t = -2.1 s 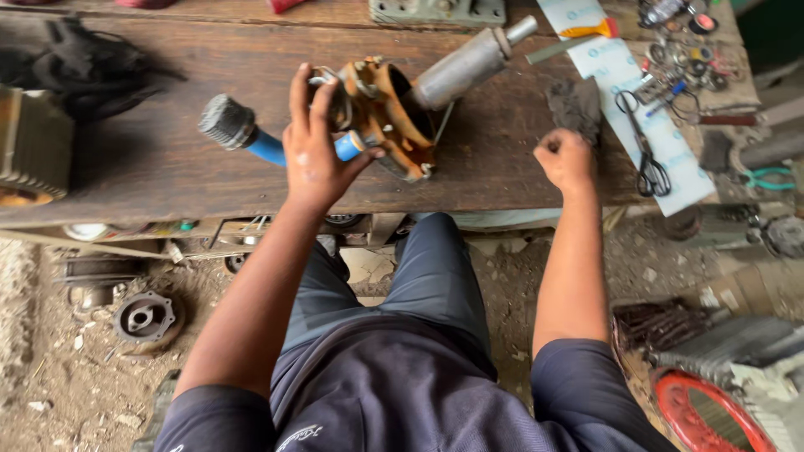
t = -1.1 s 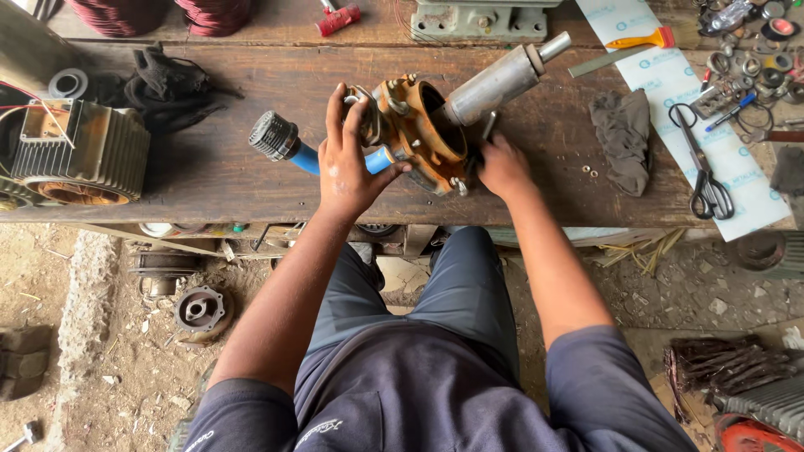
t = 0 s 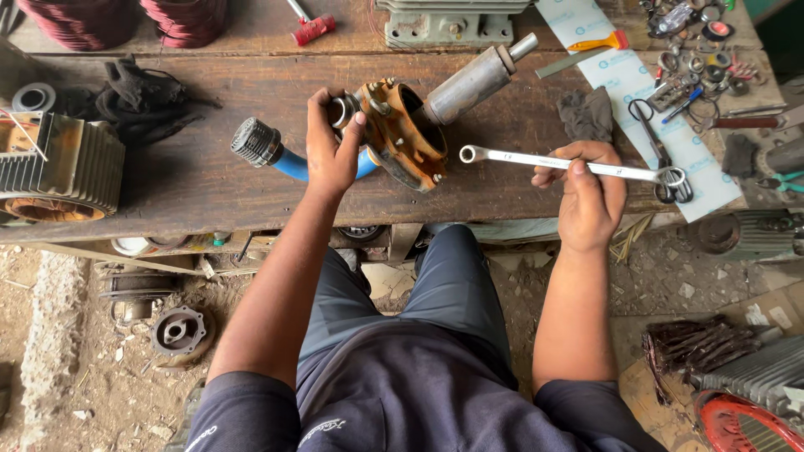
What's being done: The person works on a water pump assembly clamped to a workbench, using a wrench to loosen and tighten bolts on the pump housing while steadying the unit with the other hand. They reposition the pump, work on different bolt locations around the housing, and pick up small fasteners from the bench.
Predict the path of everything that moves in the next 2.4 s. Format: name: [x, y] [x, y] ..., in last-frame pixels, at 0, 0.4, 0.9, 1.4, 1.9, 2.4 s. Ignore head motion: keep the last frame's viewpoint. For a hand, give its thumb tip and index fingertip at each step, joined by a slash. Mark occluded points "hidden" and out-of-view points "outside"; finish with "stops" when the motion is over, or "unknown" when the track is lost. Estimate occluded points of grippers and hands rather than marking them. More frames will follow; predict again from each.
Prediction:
silver ring wrench: [568, 164] [437, 41] [349, 14] [325, 14] [326, 26] outside
left hand: [361, 116]/[337, 91] [361, 114]/[337, 90] [370, 120]/[344, 92] [384, 126]/[325, 80] [408, 127]/[372, 90] [402, 134]/[372, 85]
right hand: [581, 162]/[568, 149] [435, 13]/[438, 25] outside/[369, 17] outside/[358, 21] outside outside

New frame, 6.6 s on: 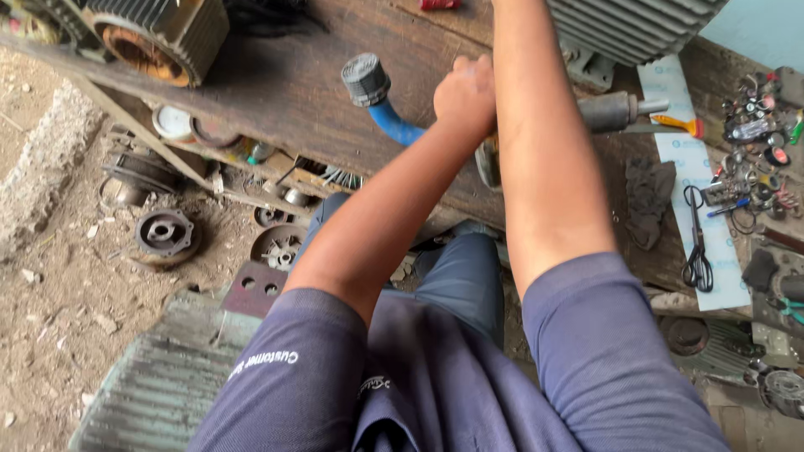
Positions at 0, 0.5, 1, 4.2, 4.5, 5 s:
rusty water pump assembly with blue hose and steel rotor: [492, 132] [483, 135] [482, 118] [494, 118] [488, 111] [480, 119]
silver ring wrench: hidden hidden hidden outside [509, 108] [579, 153]
left hand: [502, 77]/[488, 71] [496, 71]/[482, 70] [496, 48]/[476, 45] [483, 87]/[461, 70] [484, 85]/[459, 63] [481, 53]/[467, 44]

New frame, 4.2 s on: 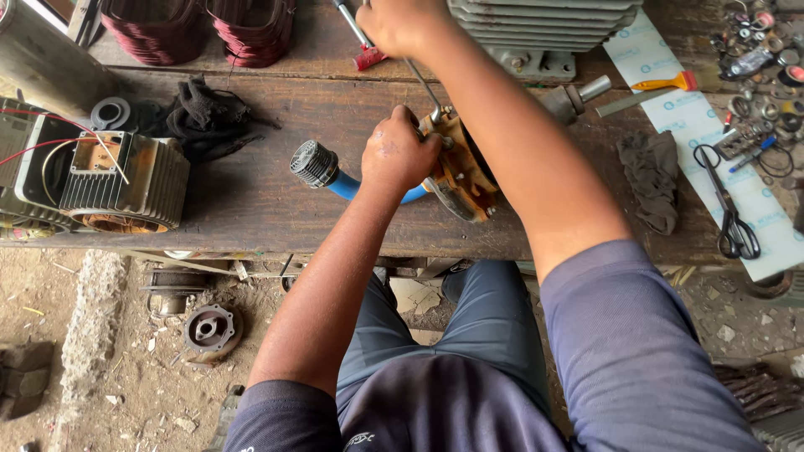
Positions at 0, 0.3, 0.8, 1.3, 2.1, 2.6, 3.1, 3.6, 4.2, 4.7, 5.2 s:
rusty water pump assembly with blue hose and steel rotor: [457, 163] [449, 156] [448, 160] [441, 163] [441, 161] [442, 159] [445, 154] [450, 161] [457, 165] stops
silver ring wrench: [404, 56] [461, 163] [552, 176] [537, 191] [572, 233] [553, 232] [531, 204] [520, 87] [440, 68] [439, 58] [459, 74]
left hand: [435, 139]/[410, 128] [435, 136]/[406, 121] [425, 102]/[411, 94] [421, 126]/[416, 113] [418, 121]/[413, 108] [419, 100]/[416, 93] [416, 104]/[412, 99] [430, 88]/[429, 85] [422, 117]/[421, 118] [429, 115]/[428, 119] [431, 114]/[430, 116]
right hand: [356, 11]/[377, 18] [448, 187]/[452, 176] [560, 188]/[550, 178] [567, 195]/[549, 190] [592, 239]/[582, 231] [562, 234]/[554, 228] [530, 197]/[525, 196] [507, 85]/[505, 91] [420, 38]/[432, 43] [413, 26]/[426, 43] unknown

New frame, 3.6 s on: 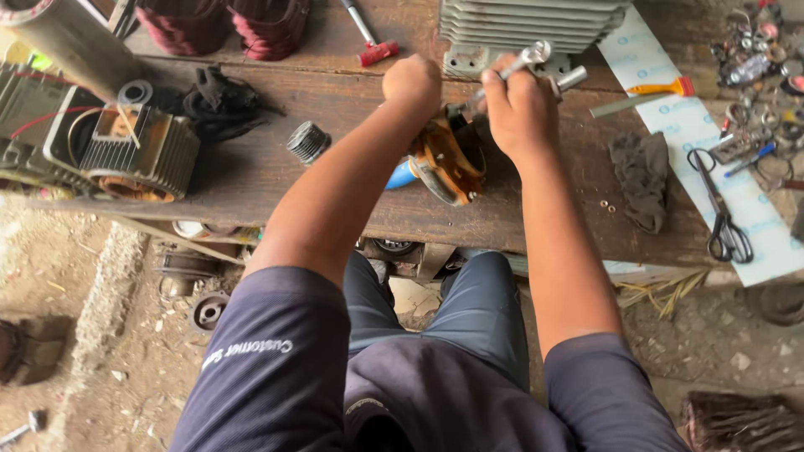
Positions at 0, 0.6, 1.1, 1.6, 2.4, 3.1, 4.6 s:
silver ring wrench: [502, 77] [433, 61] [435, 53] [451, 67] [482, 93] [430, 49] [434, 50]
left hand: [428, 84]/[428, 82] [413, 105]/[414, 108] [420, 103]/[421, 109] [422, 103]/[423, 106] [415, 101]/[417, 104] [420, 103]/[420, 108] [419, 105]/[420, 111]
right hand: [489, 74]/[489, 80] [415, 32]/[428, 38] [411, 22]/[423, 39] unknown

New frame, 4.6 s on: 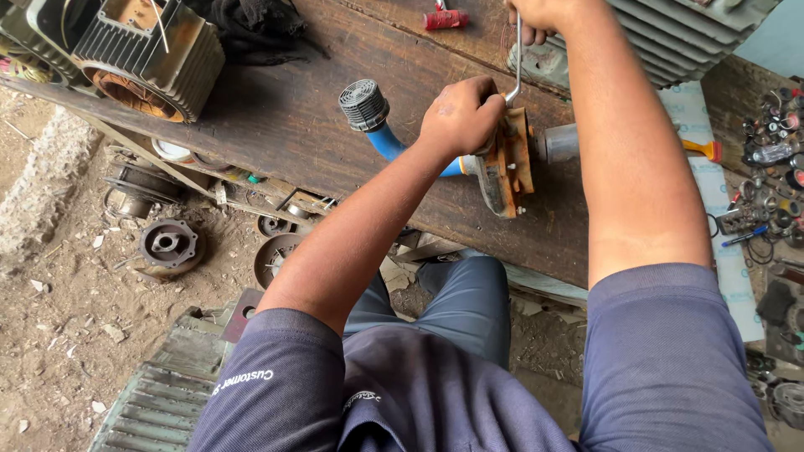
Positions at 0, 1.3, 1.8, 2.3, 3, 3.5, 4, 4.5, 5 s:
rusty water pump assembly with blue hose and steel rotor: [505, 161] [510, 157] [507, 159] [506, 158] [495, 151] [495, 154] [491, 155] [490, 155] [508, 159]
silver ring wrench: [519, 40] [557, 46] [528, 38] [566, 177] [556, 218] [543, 211] [548, 217] [588, 240] [551, 58]
left hand: [498, 99]/[490, 103] [497, 94]/[490, 95] [500, 100]/[493, 104] [498, 95]/[491, 94] [481, 90]/[490, 81] [497, 87]/[501, 81] [490, 92]/[496, 83] [505, 83]/[505, 75] [503, 134]/[489, 90]
right hand: outside/[508, 16] [565, 14]/[566, 21] outside/[520, 12] [562, 189]/[562, 173] [548, 237]/[550, 221] [531, 234]/[533, 214] [533, 228]/[532, 219] [567, 219]/[571, 218] [558, 32]/[554, 44]

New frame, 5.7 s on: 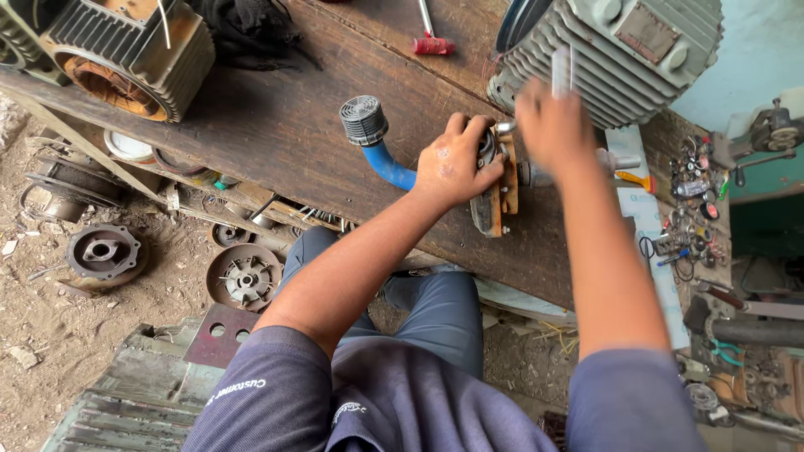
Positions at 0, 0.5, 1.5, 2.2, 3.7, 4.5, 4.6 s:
silver ring wrench: [538, 100] [556, 144] [527, 127] [559, 106] [519, 186] [518, 74] [519, 69]
right hand: [520, 103]/[523, 107] [546, 136]/[541, 133] [516, 119]/[521, 127] [552, 99]/[545, 106] [517, 195]/[518, 180] [508, 41]/[510, 64] [505, 42]/[508, 65]

